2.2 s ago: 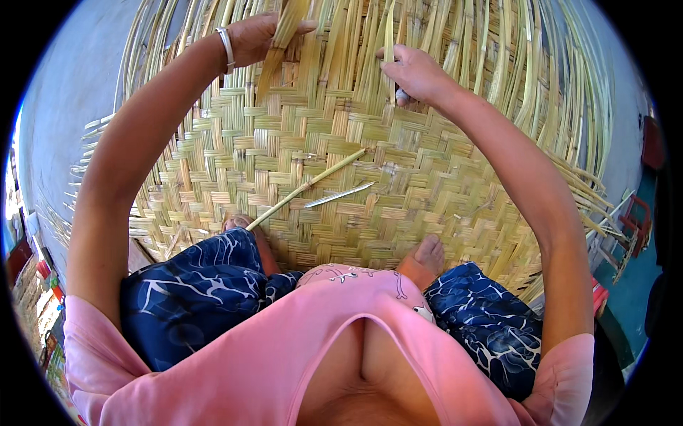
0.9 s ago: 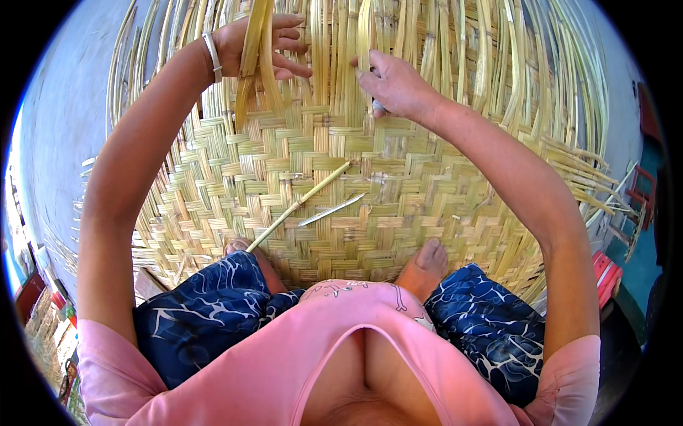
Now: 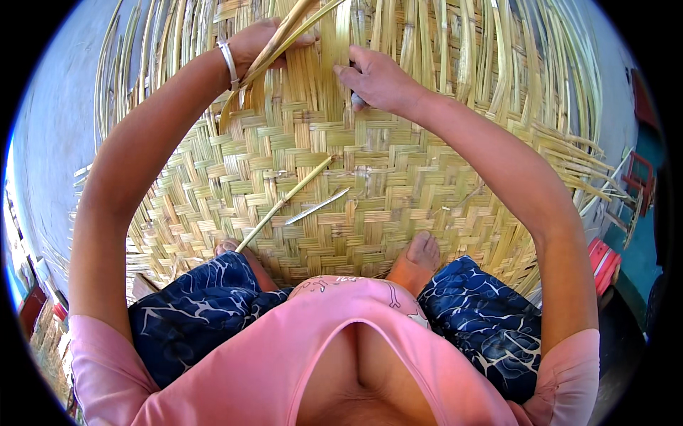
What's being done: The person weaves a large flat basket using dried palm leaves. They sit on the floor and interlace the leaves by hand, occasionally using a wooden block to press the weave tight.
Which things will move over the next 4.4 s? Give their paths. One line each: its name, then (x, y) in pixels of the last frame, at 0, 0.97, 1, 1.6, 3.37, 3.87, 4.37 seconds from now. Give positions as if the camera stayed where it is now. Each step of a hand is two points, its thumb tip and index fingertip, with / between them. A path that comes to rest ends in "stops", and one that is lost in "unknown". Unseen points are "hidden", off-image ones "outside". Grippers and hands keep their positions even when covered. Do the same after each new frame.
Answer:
narrow yellow-green reed: (284, 199) (284, 199) (284, 199) (284, 199) (284, 199) (262, 212) (239, 173)
long flat dried weaving strip: hidden hidden hidden hidden (65, 213) (91, 176) (138, 129)
bunch of dried leaf strips: (280, 40) (222, 67) (222, 67) (222, 67) hidden hidden hidden
left hand: (310, 40)/(309, 42) (208, 76)/(209, 67) (209, 83)/(209, 74) (209, 99)/(210, 88) (43, 262)/(37, 265) (212, 270)/(215, 261) (170, 234)/(170, 239)
right hand: (337, 70)/(349, 77) (326, 75)/(330, 70) (325, 76)/(330, 70) (313, 84)/(323, 76) (303, 111)/(289, 72) (277, 197)/(277, 192) (269, 168)/(273, 159)

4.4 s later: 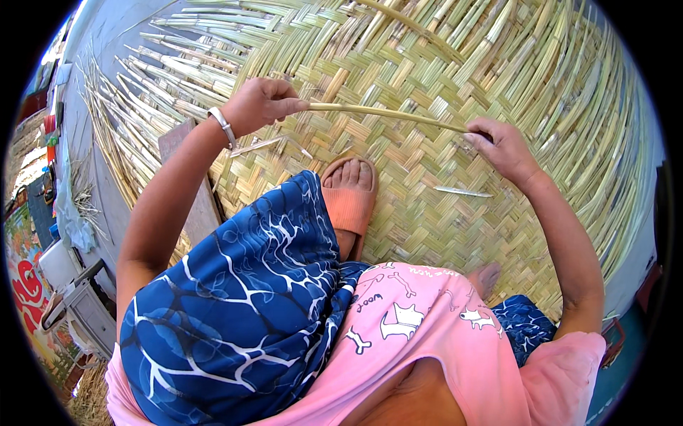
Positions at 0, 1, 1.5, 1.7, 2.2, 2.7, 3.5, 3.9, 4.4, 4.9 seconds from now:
narrow yellow-green reed: (386, 113) (462, 40) (521, 44) (519, 56) (500, 65) (468, 61) (483, 74) (529, 58) (517, 53) (498, 48)
left hand: (303, 105)/(291, 111) (258, 70)/(253, 53) (415, 101)/(413, 94) (455, 93)/(450, 91) (458, 92)/(456, 106) (454, 97)/(449, 103) (457, 113)/(447, 121) (449, 98)/(442, 112) (448, 98)/(441, 111) (467, 81)/(468, 71)
right hand: (470, 138)/(472, 135) (545, 104)/(547, 106) (519, 61)/(520, 57) (504, 68)/(503, 65) (494, 79)/(491, 83) (479, 75)/(476, 81) (473, 93)/(472, 97) (512, 67)/(510, 73) (497, 64)/(497, 73) (488, 62)/(495, 73)

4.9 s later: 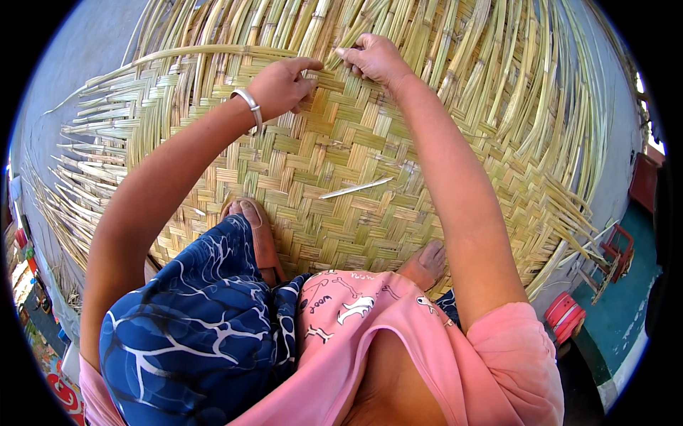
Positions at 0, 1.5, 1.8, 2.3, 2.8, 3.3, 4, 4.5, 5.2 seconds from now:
long flat dried weaving strip: (194, 49) (184, 50) (162, 47) (213, 40) outside outside outside outside outside
left hand: (315, 82)/(318, 70) (164, 53)/(175, 50) (162, 40)/(164, 41) outside (233, 9)/(234, 7) (265, 3)/(246, 10) outside/(236, 13) outside/(275, 5) outside
right hand: (336, 52)/(348, 57) (340, 56)/(341, 58) (311, 60)/(318, 48) (279, 62)/(295, 59) (298, 46)/(306, 54) (296, 45)/(305, 58) (297, 49)/(308, 61) (290, 47)/(302, 45) (279, 50)/(289, 34)

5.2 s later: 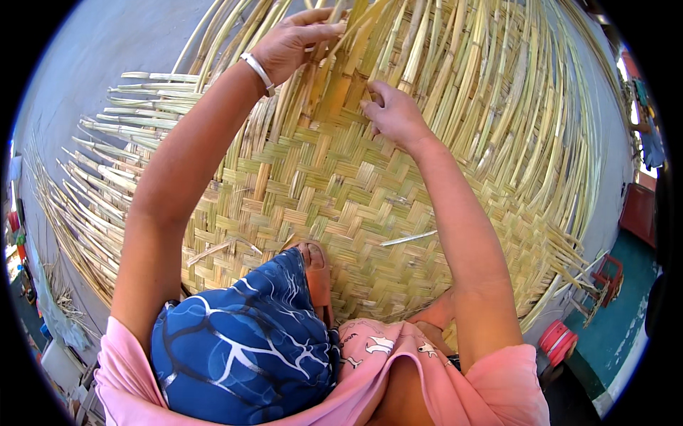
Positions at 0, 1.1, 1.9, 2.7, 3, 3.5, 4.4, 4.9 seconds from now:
long flat dried weaving strip: (361, 21) (278, 22) (312, 19) (310, 25) (310, 28) (309, 27) (287, 43) (202, 62)
left hand: (339, 32)/(340, 22) (255, 38)/(261, 34) (278, 40)/(269, 43) (263, 55)/(251, 51) (266, 51)/(265, 35) (288, 49)/(284, 48) (280, 49)/(276, 51) (237, 66)/(238, 61)
right hand: (364, 104)/(369, 87) (287, 66)/(295, 69) (296, 75)/(303, 80) (297, 81)/(303, 84) (299, 80)/(305, 84) (297, 79)/(302, 84) (288, 73)/(292, 66) (289, 81)/(287, 72)

